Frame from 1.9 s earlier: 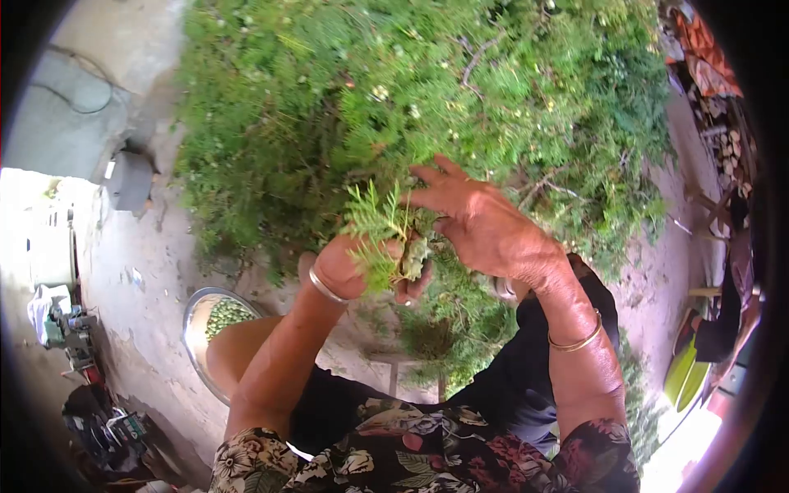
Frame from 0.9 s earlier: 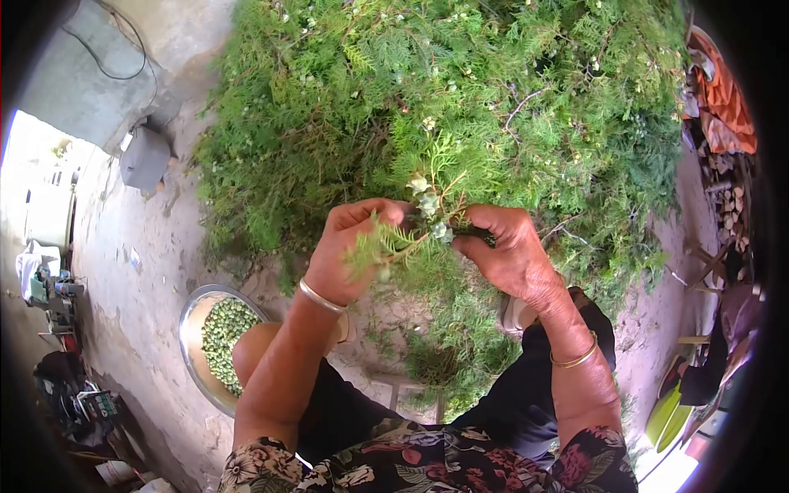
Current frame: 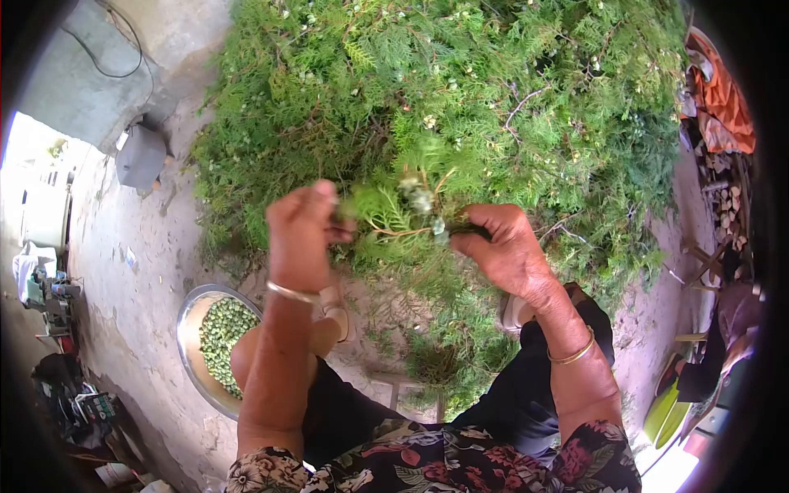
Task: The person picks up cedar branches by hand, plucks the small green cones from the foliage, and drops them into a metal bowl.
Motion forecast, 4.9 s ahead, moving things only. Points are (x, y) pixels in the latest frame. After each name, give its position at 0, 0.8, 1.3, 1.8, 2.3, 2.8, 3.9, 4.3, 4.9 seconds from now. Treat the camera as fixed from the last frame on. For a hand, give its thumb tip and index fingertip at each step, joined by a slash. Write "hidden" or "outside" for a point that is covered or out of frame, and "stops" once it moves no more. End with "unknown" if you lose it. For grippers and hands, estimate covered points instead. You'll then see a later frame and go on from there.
cedar branch with brown stem: (422, 216) (422, 217) (429, 227) (426, 234) (421, 231) (433, 235) (523, 204) (517, 198) (432, 211)
handful of small green cones: hidden hidden (343, 192) hidden hidden hidden (367, 236) (415, 267) hidden
left hand: (329, 185)/(337, 197) (416, 209)/(400, 201) (333, 179)/(341, 175) (414, 224)/(418, 223) (350, 198)/(356, 190) (424, 232)/(417, 221) (361, 202)/(377, 214) (417, 239)/(431, 239) (425, 239)/(434, 231)
right hand: (456, 241)/(478, 243) (448, 254)/(453, 249) (467, 248)/(483, 244) (459, 256)/(467, 251) (453, 256)/(454, 257) (447, 241)/(457, 248) (544, 171)/(536, 167) (546, 177)/(539, 173) (452, 257)/(467, 233)

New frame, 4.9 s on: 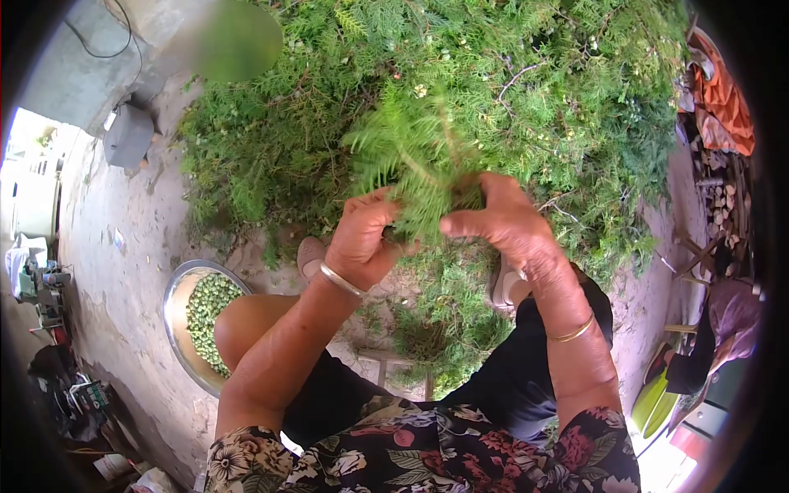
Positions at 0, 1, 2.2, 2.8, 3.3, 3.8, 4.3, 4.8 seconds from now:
cedar branch with brown stem: (422, 173) (437, 206) hidden hidden hidden hidden hidden hidden
left hand: (414, 201)/(423, 193) (144, 320)/(147, 300) (349, 248)/(342, 226) (463, 214)/(474, 195) (441, 228)/(446, 220) (396, 256)/(399, 255) (427, 222)/(428, 222) (446, 281)/(440, 268)
right hand: (442, 220)/(458, 198) (459, 243)/(459, 239) (645, 359)/(652, 351) (496, 294)/(496, 276) (508, 269)/(507, 242) (523, 263)/(536, 232) (537, 239)/(543, 223) (549, 245)/(555, 224)

